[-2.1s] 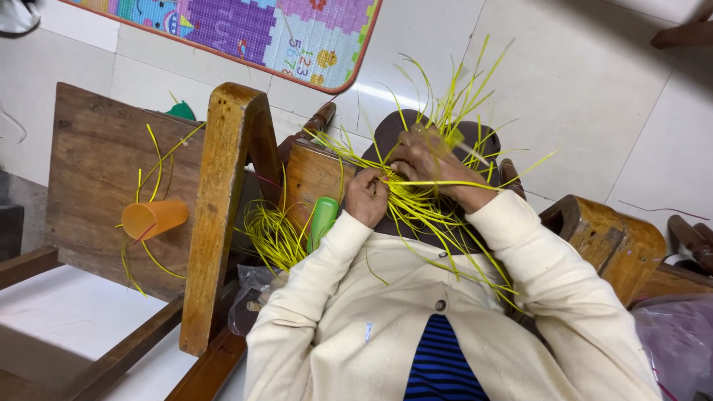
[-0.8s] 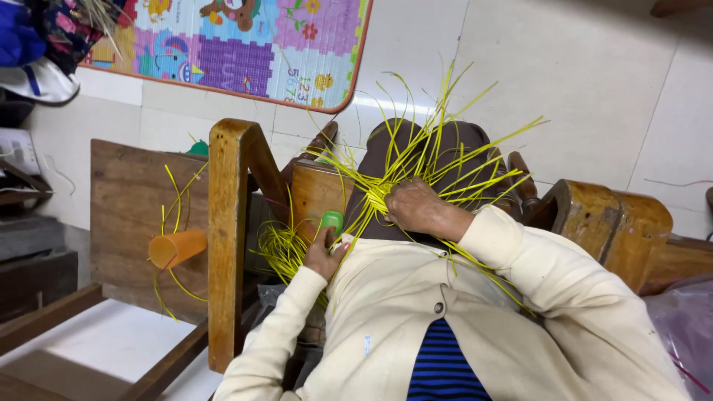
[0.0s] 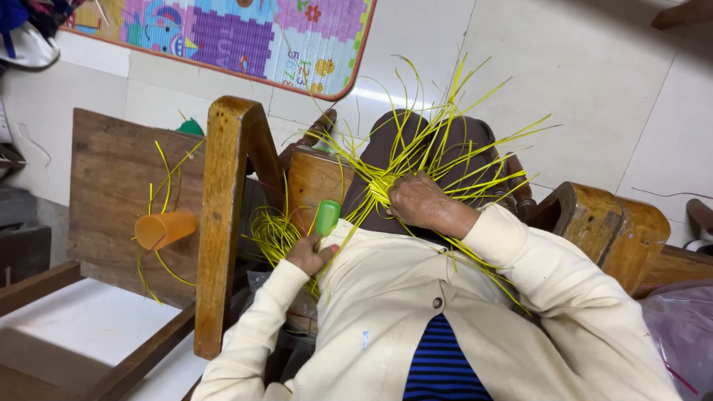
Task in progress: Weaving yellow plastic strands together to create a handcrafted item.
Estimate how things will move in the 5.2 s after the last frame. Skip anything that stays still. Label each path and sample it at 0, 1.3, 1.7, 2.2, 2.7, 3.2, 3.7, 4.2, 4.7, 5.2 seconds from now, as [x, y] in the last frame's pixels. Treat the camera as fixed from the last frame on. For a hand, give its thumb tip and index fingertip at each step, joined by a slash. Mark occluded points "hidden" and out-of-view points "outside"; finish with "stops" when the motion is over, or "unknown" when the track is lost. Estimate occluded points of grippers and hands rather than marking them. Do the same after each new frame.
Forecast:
yellow plastic woven piece with loose ends: [384, 188] [385, 190] [385, 188] [385, 186] [386, 187] [383, 188] [370, 192] [385, 192] stops
single long yellow plastic strand: hidden hidden hidden [288, 195] [293, 193] [292, 184] [305, 183] [364, 166] [453, 88] [400, 150]
left hand: [336, 248]/[329, 247] [322, 166]/[320, 167] [305, 185]/[310, 189] [274, 234]/[276, 235] [277, 222]/[284, 220] [296, 204]/[299, 205] [300, 197]/[307, 191] [365, 172]/[377, 168] [311, 164]/[326, 162] [347, 180]/[357, 185]
right hand: [389, 210]/[398, 201] [395, 213]/[403, 202] [396, 211]/[401, 202] [392, 212]/[402, 200] [389, 213]/[402, 200] [389, 213]/[401, 200] [370, 212]/[381, 193] [368, 160]/[362, 165] [628, 3]/[604, 30] [427, 91]/[429, 104]

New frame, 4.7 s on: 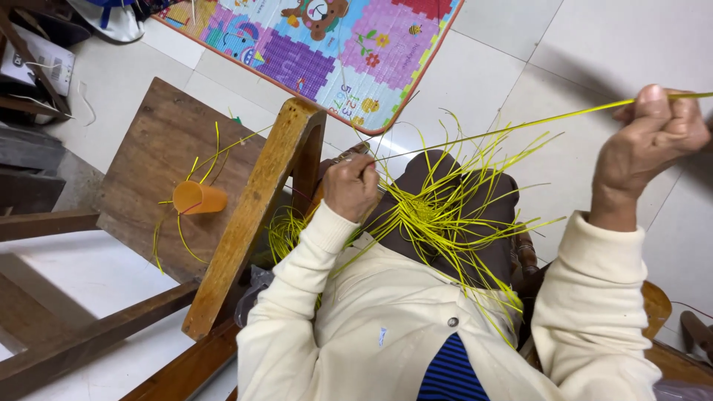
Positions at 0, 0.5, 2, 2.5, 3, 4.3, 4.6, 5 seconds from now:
single long yellow plastic strand: [507, 129] [445, 173] [449, 23] [408, 146] [411, 174] [409, 197] hidden hidden
left hand: [364, 165]/[376, 167] [388, 189]/[397, 196] [410, 126]/[416, 125] [300, 107]/[325, 125] [391, 184]/[398, 180] [399, 207]/[404, 208] [396, 211]/[405, 208] [405, 209]/[402, 210]
right hand: [661, 95]/[639, 112] [482, 128]/[482, 139] [449, 156]/[441, 159] [473, 147]/[465, 157] [511, 136]/[517, 126] [401, 201]/[395, 198] [403, 207]/[403, 209] [405, 196]/[400, 194]

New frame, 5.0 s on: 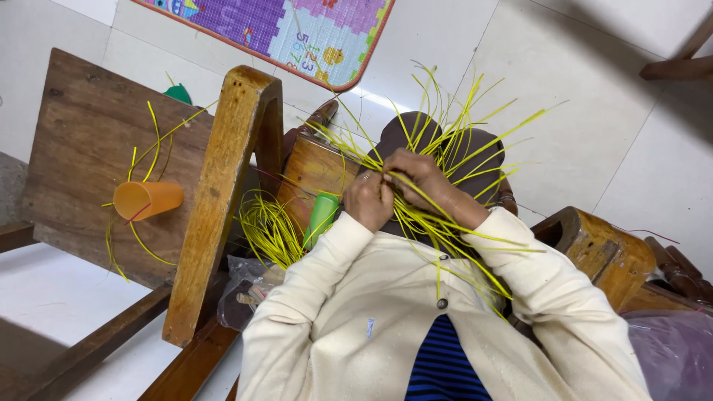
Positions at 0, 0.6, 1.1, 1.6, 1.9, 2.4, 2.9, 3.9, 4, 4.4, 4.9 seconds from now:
yellow plastic woven piece with loose ends: [397, 189] [394, 185] [399, 188] [395, 190] [395, 188] [404, 189] [393, 187] [390, 176] [391, 176] [400, 174] [392, 179]
left hand: [385, 185]/[382, 185] [381, 179]/[383, 183] [386, 186]/[385, 190] [389, 187]/[387, 183] [393, 183]/[391, 178] [387, 184]/[378, 170] [378, 178]/[386, 175] [385, 169]/[373, 170] [387, 172]/[378, 175] [398, 166]/[390, 171] [326, 190]/[324, 186]
right hand: [385, 175]/[379, 173] [393, 185]/[405, 180] [401, 213]/[398, 210] [399, 187]/[393, 184] [396, 180]/[389, 177] [351, 200]/[349, 201] [367, 207]/[370, 172] [388, 197]/[393, 163] [391, 198]/[394, 164] [396, 199]/[397, 166] [390, 201]/[391, 167]

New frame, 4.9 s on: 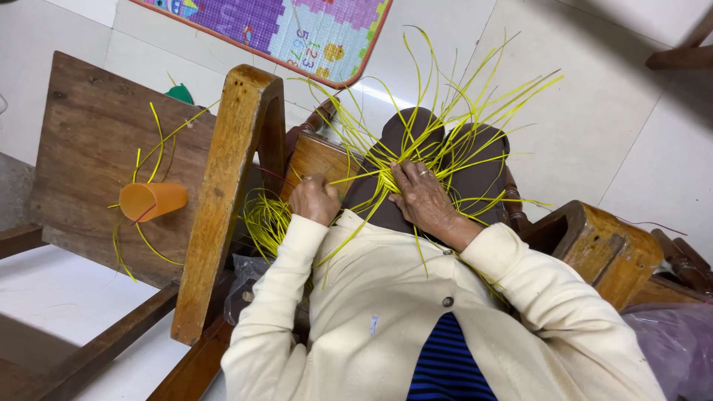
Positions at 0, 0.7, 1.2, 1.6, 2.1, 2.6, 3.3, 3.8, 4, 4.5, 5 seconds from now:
left hand: [328, 188]/[325, 185] [383, 175]/[386, 174] [382, 180]/[387, 181] [385, 179]/[390, 177] [378, 184]/[385, 175] [380, 184]/[388, 181] [378, 178]/[385, 178] [383, 179]/[390, 174] [388, 183]/[393, 177] [385, 187]/[389, 191] [388, 175]/[388, 171]
right hand: [392, 199]/[392, 164] [385, 174]/[385, 156] [394, 196]/[392, 198] [405, 190]/[405, 190] [391, 176]/[392, 167] [384, 176]/[382, 168] [401, 163]/[388, 156] [405, 164]/[399, 161] [398, 167]/[396, 161] [391, 180]/[401, 177] [399, 180]/[403, 169]

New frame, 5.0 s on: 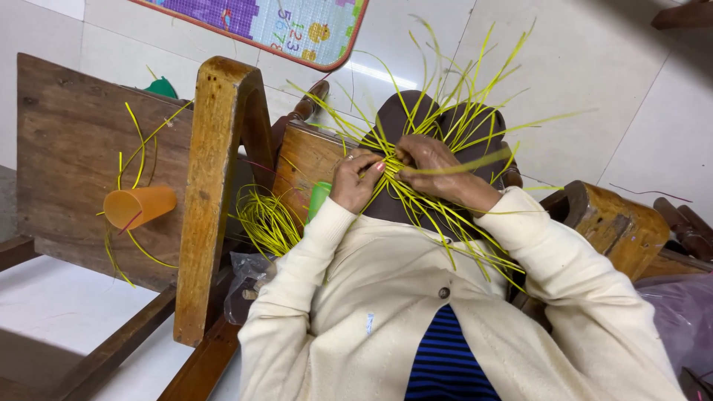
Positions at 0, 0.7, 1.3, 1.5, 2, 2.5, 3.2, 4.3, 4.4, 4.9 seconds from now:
left hand: [382, 163]/[382, 159] [377, 178]/[383, 175] [376, 182]/[382, 182] [377, 174]/[374, 161] [372, 165]/[377, 164] [370, 173]/[375, 168] [379, 170]/[380, 166] [376, 169]/[383, 171] stops
right hand: [393, 168]/[397, 157] [389, 173]/[388, 172] [387, 176]/[379, 170] [397, 181]/[393, 174] [392, 180]/[387, 161] [386, 207]/[382, 211] [403, 184]/[406, 183] [376, 162]/[378, 168] [384, 164]/[383, 168] [390, 169]/[385, 169]

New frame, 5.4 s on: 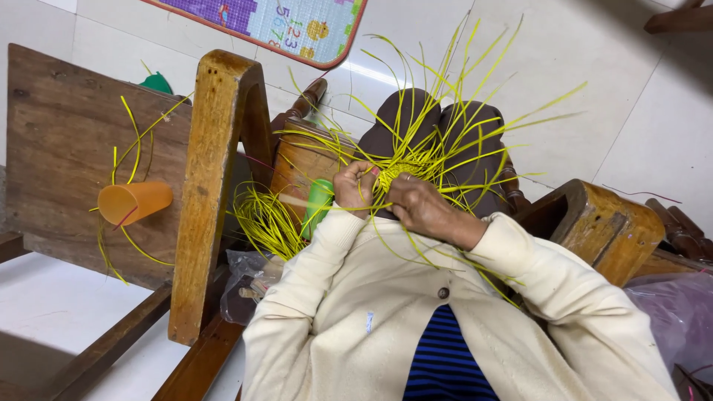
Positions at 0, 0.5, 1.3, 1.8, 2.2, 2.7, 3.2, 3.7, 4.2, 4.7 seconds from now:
left hand: [375, 170]/[377, 170] [381, 172]/[387, 174] [379, 176]/[386, 177] [382, 171]/[385, 171] [386, 174]/[391, 173] [386, 183]/[388, 188] [384, 179]/[390, 180] [385, 179]/[393, 177] [384, 177]/[388, 176] [388, 168]/[385, 172]
right hand: [392, 205]/[387, 207] [405, 183]/[406, 177] [381, 160]/[379, 155] [393, 214]/[379, 211] [415, 185]/[420, 190] [382, 173]/[381, 182] [408, 166]/[404, 170] [405, 191]/[405, 195] [413, 180]/[407, 182] [575, 176]/[643, 124]

